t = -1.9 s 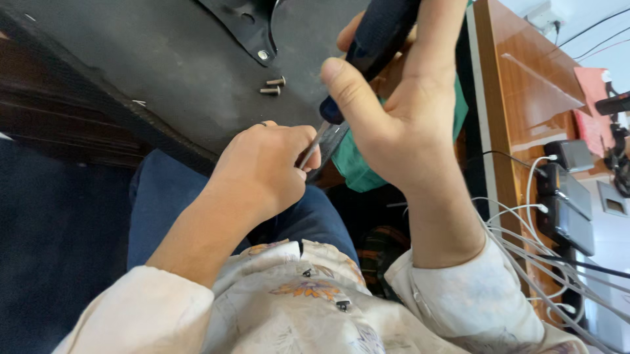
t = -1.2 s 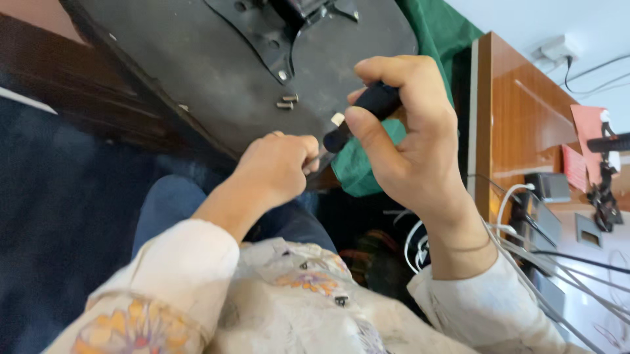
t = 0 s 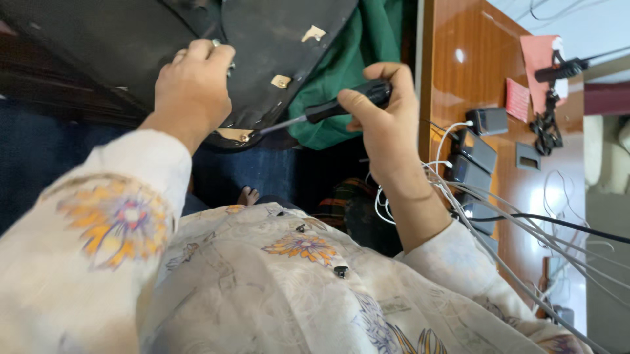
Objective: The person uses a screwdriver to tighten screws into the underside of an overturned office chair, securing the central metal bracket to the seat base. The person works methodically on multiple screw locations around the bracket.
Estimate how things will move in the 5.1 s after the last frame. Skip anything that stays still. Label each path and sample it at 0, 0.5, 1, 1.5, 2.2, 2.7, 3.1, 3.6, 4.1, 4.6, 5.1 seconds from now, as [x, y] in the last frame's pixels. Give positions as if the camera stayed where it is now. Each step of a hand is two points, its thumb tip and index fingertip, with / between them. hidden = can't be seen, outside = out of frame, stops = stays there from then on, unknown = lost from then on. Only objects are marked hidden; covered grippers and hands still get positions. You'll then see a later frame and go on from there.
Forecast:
black-handled screwdriver: [325, 110] [296, 141] [270, 176] [258, 177] [345, 146] [348, 154] [314, 167] [296, 172] [309, 167] [348, 146] [331, 160]
black office chair: [207, 34] [207, 34] [172, 14] [167, 14] [237, 19] [239, 12] [234, 5] [235, 7] [238, 13] [248, 4] [255, 8]
left hand: [212, 86]/[225, 57] [217, 66]/[217, 59] [23, 16]/[24, 15] [8, 5]/outside [103, 69]/[109, 70] [91, 55]/[107, 58] [89, 6]/[70, 32] [117, 16]/[89, 46] [120, 27]/[105, 54] [161, 58]/[142, 82] [166, 53]/[141, 74]
right hand: [344, 92]/[366, 74] [334, 124]/[327, 130] [279, 122]/[280, 138] [264, 117]/[265, 132] [343, 94]/[346, 106] [336, 111]/[341, 116] [320, 115]/[318, 125] [301, 114]/[310, 124] [300, 113]/[306, 124] [327, 98]/[332, 105] [302, 114]/[318, 115]

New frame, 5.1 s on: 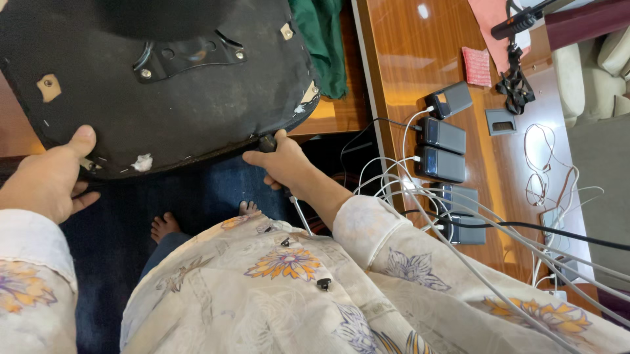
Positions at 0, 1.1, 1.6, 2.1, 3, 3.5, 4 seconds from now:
black-handled screwdriver: [289, 193] [301, 180] [240, 158] [223, 166] [276, 143] [299, 132] [309, 117]
black office chair: [167, 59] [188, 67] [177, 62] [163, 54] [166, 61] [160, 72] [169, 77]
left hand: [86, 134]/[71, 159] [167, 154]/[154, 169] [69, 109]/[30, 113] outside [107, 117]/[109, 126] [163, 141]/[154, 152] [189, 150]/[182, 162]
right hand: [246, 156]/[265, 149] [256, 148]/[272, 138] [212, 177]/[268, 124] [194, 190]/[260, 128] [264, 176]/[288, 103] [298, 167]/[302, 94] [311, 151]/[307, 79]

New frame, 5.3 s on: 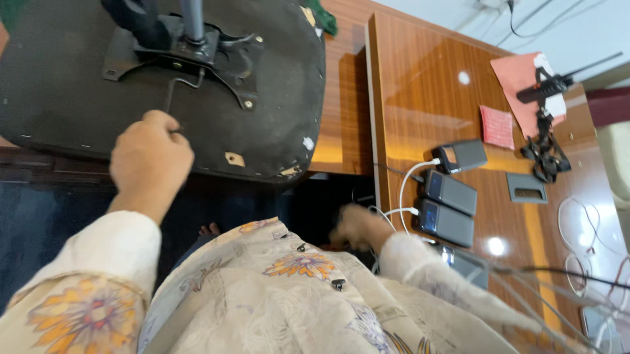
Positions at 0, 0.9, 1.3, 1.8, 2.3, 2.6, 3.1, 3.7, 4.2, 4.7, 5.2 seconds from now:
black-handled screwdriver: hidden [326, 165] [326, 173] [331, 152] [332, 152] [331, 156] [331, 156] [323, 179] [333, 176] [322, 163] [309, 194]
black office chair: [172, 69] [186, 113] [148, 104] [143, 96] [160, 108] [155, 102] [169, 89] [162, 96] [201, 108] [225, 138] [225, 138]
left hand: [176, 136]/[169, 127] [174, 149]/[162, 145] [167, 145]/[161, 147] [174, 146]/[167, 148] [172, 145]/[165, 146] [171, 143]/[162, 148] [171, 142]/[144, 136] [171, 143]/[160, 132] [168, 142]/[140, 136] [254, 158]/[246, 137] [273, 187]/[263, 164]
right hand: [326, 226]/[333, 216] [297, 166]/[300, 137] [297, 147]/[304, 131] [301, 129]/[310, 130] [303, 128]/[312, 133] [301, 128]/[310, 126] [299, 125]/[308, 124] [291, 155]/[307, 136] [298, 157]/[312, 139] [284, 142]/[291, 132] [270, 175]/[274, 170]

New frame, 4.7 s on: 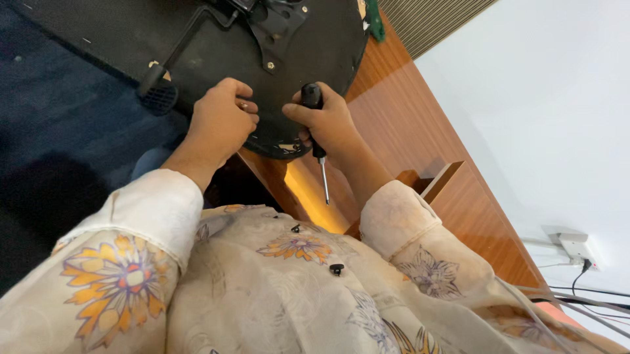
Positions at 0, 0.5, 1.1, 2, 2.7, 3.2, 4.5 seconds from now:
black-handled screwdriver: [319, 148] [294, 176] [327, 173] [308, 145] stops
left hand: [252, 118]/[252, 94] [260, 156]/[260, 129] [231, 149]/[254, 126] [257, 145]/[275, 131] [256, 147]/[272, 137] [258, 145]/[273, 137] [255, 146]/[274, 132]
right hand: [287, 109]/[299, 104] [261, 140]/[268, 138] [302, 143]/[309, 138] [289, 144]/[303, 147] [287, 146]/[306, 146] [290, 146]/[302, 142] [294, 148]/[300, 139]

